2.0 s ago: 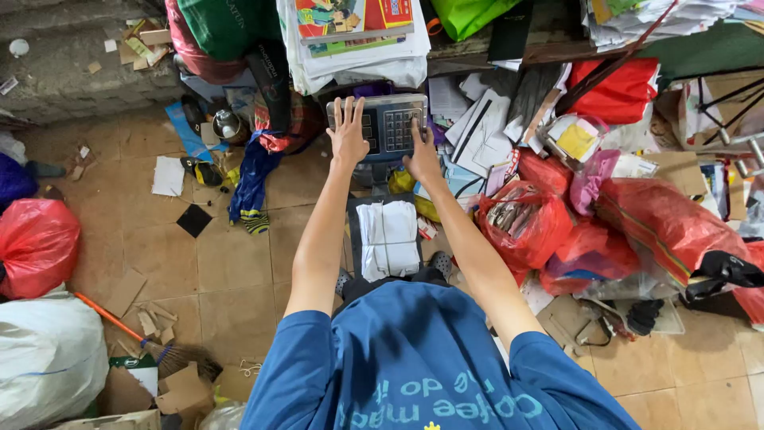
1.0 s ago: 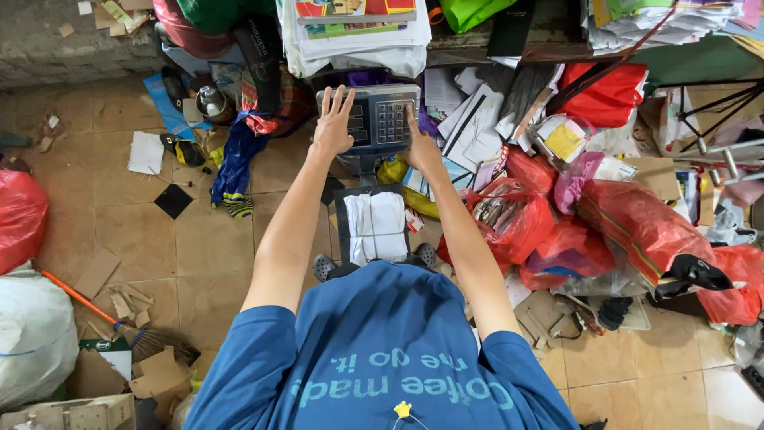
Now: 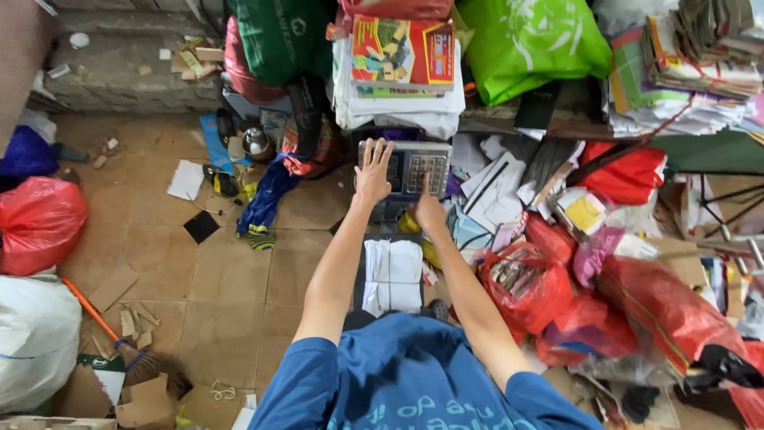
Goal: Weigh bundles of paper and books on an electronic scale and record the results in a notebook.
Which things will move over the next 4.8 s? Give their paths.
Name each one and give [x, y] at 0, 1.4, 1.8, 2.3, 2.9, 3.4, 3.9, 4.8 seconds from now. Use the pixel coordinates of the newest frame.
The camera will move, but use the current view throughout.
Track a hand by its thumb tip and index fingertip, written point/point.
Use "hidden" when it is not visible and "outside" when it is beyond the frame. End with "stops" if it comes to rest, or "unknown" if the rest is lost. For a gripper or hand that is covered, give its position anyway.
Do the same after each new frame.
left hand: [385, 184]/[393, 143] [377, 178]/[389, 140] [373, 176]/[382, 138] [373, 170]/[374, 137] [373, 169]/[371, 130] [374, 168]/[375, 127] [389, 204]/[385, 166] [392, 200]/[382, 172]
right hand: [409, 206]/[432, 170] [400, 199]/[421, 166] [392, 198]/[413, 169] [395, 207]/[398, 168] [400, 197]/[414, 161] [403, 195]/[414, 161] [409, 187]/[415, 160] [405, 197]/[403, 170]

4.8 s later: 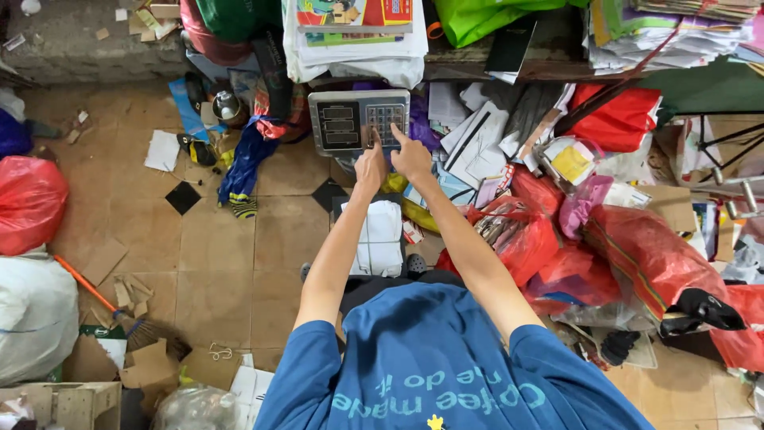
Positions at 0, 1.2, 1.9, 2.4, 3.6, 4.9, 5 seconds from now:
left hand: [382, 158]/[370, 127] [358, 114]/[327, 115] [357, 135]/[333, 121] [357, 134]/[332, 120] stops
right hand: [395, 152]/[391, 122] [395, 133]/[424, 121] [391, 142]/[427, 120] [395, 143]/[425, 126] [402, 142]/[424, 124] [419, 137]/[425, 124] [420, 136]/[426, 123]

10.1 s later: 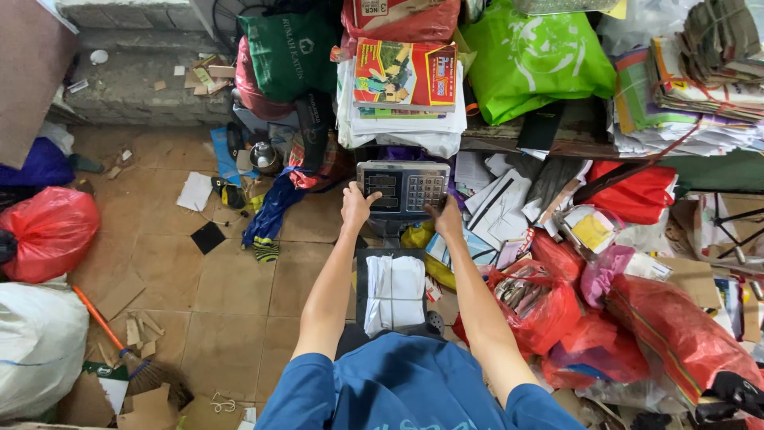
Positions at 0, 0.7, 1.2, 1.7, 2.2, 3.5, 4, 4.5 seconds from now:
right hand: [424, 205]/[439, 196] [423, 209]/[437, 197] [422, 207]/[436, 199] [422, 204]/[434, 197] [422, 206]/[435, 197] [418, 205]/[434, 195] [415, 203]/[437, 192] [409, 200]/[438, 192]

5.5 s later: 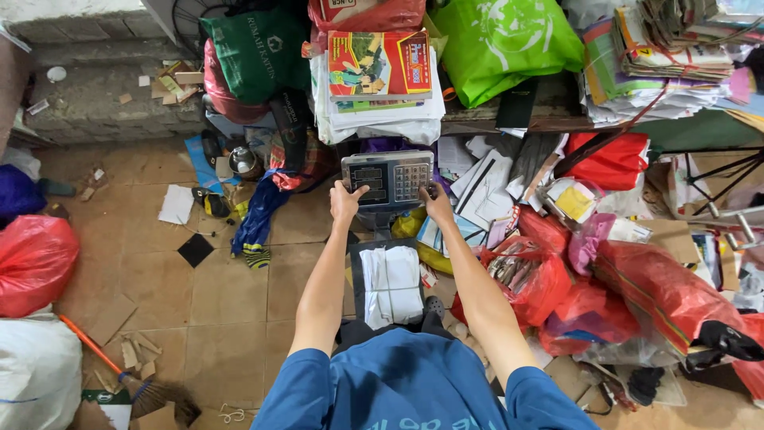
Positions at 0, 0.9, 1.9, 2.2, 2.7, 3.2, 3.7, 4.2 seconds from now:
right hand: [420, 187]/[425, 185] [419, 188]/[427, 183] [422, 191]/[427, 186] [422, 191]/[429, 187] [422, 191]/[428, 186] [429, 194]/[442, 185] [413, 212]/[415, 182] [438, 213]/[446, 194]

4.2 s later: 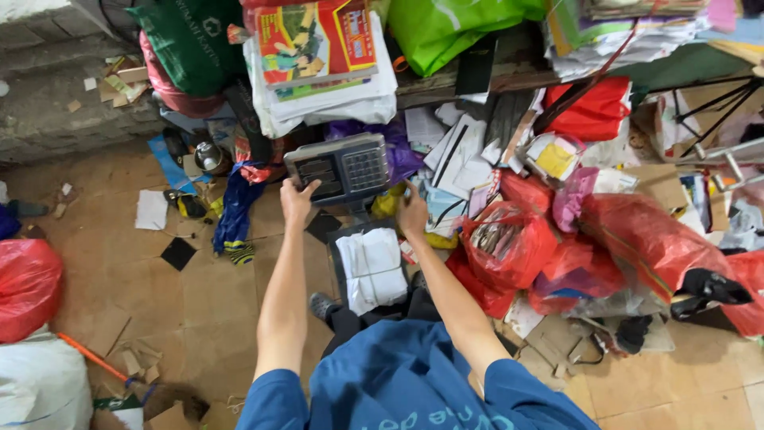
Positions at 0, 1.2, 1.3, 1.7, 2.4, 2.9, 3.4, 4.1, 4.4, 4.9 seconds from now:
black pocket notebook: [475, 68] [446, 102] [436, 123] [377, 179] [300, 225] [326, 214] [350, 209] [353, 208] [357, 206] [334, 199]
blue pen: hidden hidden hidden hidden hidden [335, 212] [343, 214] [344, 203] [363, 194] [396, 178]
left hand: [318, 179]/[301, 180] [315, 192]/[304, 195] [314, 189]/[300, 194] [315, 194]/[298, 188] [317, 210]/[301, 196] [317, 213]/[331, 205] [338, 218]/[342, 221] [335, 220]/[348, 209] [331, 217]/[337, 220] [268, 247]/[320, 200]
right hand: [397, 193]/[402, 172] [453, 129]/[456, 127] [445, 150]/[449, 149] [398, 203]/[400, 199] [310, 263]/[319, 240] [355, 222]/[359, 203] [357, 240]/[353, 226] [354, 217]/[355, 203] [373, 197]/[390, 183] [373, 188]/[378, 192]

